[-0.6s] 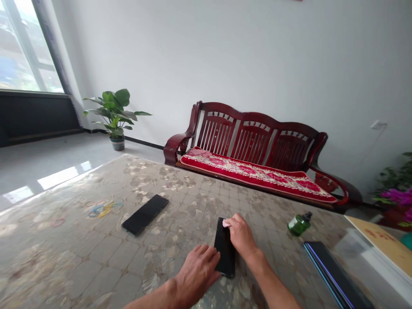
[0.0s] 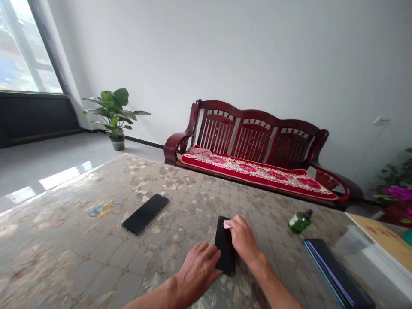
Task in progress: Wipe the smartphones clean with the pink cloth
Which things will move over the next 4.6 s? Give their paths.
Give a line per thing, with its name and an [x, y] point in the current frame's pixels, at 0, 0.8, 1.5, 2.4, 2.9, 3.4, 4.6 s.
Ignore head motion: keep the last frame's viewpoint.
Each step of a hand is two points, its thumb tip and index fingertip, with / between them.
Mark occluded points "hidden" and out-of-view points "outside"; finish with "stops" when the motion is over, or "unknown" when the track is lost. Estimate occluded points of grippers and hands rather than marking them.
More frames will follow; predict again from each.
silver-backed smartphone with black screen: [225, 245] [224, 244] [224, 245] [224, 245] [220, 243] [209, 241] [221, 252]
small pink cloth: [227, 224] [219, 240] [227, 222] [238, 230] [242, 228] [242, 228] [224, 241]
left hand: [219, 273]/[219, 261] [219, 274]/[217, 264] [219, 272]/[219, 260] [208, 243]/[226, 237] [201, 242]/[232, 236] [189, 241]/[204, 223] [214, 285]/[217, 271]
right hand: [232, 226]/[224, 229] [226, 239]/[217, 242] [229, 223]/[222, 229] [239, 232]/[234, 229] [242, 229]/[238, 226] [242, 230]/[239, 225] [232, 241]/[221, 243]

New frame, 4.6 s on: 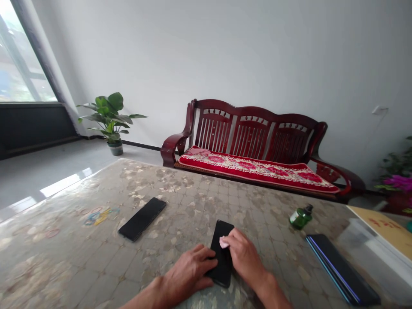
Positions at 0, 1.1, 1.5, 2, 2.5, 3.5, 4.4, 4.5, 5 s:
small pink cloth: [223, 242] [217, 247] [216, 231] [217, 232] [221, 223] [224, 233] [215, 244] [216, 238] [219, 250]
left hand: [215, 287]/[217, 272] [217, 284]/[213, 282] [212, 280]/[215, 282] [211, 278]/[213, 283] [211, 279]/[213, 284] [211, 277]/[215, 280] [214, 275]/[217, 280] stops
right hand: [231, 241]/[220, 243] [226, 245]/[215, 249] [222, 232]/[214, 236] [224, 234]/[215, 238] [226, 224]/[219, 228] [231, 235]/[222, 239] [224, 242]/[215, 246] [223, 237]/[215, 242] [228, 248]/[217, 251]

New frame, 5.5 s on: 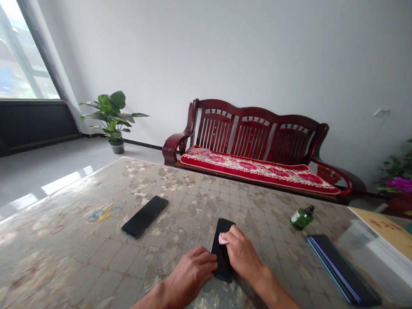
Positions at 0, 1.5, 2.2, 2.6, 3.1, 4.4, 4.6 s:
silver-backed smartphone with black screen: [223, 250] [222, 246] [222, 243] [224, 239] [215, 224] stops
small pink cloth: [223, 239] [223, 218] [224, 209] [228, 207] [234, 203] [222, 215] [229, 212]
left hand: [214, 274]/[217, 278] [212, 271]/[214, 259] [213, 266]/[218, 247] [214, 256]/[217, 245] [202, 229]/[203, 223] [201, 229]/[203, 228] [201, 229]/[203, 228]
right hand: [231, 238]/[222, 242] [227, 219]/[221, 222] [225, 206]/[222, 209] [230, 205]/[226, 207] [235, 203]/[231, 204] [226, 217]/[220, 218] [231, 214]/[226, 216]

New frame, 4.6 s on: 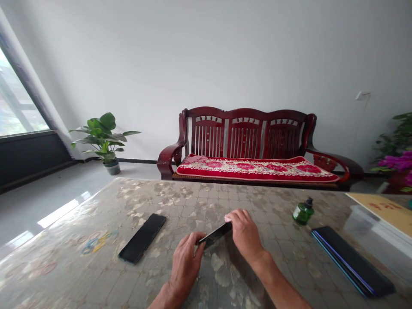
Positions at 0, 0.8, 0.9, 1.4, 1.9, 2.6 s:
silver-backed smartphone with black screen: [214, 235] [215, 236] [215, 235] [221, 246] stops
small pink cloth: [228, 219] [220, 225] [231, 217] [236, 224] [231, 224] [225, 238]
left hand: [202, 242]/[204, 240] [202, 242]/[204, 240] [203, 243]/[205, 241] [224, 277]/[227, 277] [232, 279]/[232, 280] [223, 269]/[226, 260]
right hand: [231, 221]/[225, 224] [225, 225]/[220, 228] [233, 219]/[227, 221] [233, 220]/[233, 226] [228, 222]/[227, 225] [230, 236]/[224, 241]

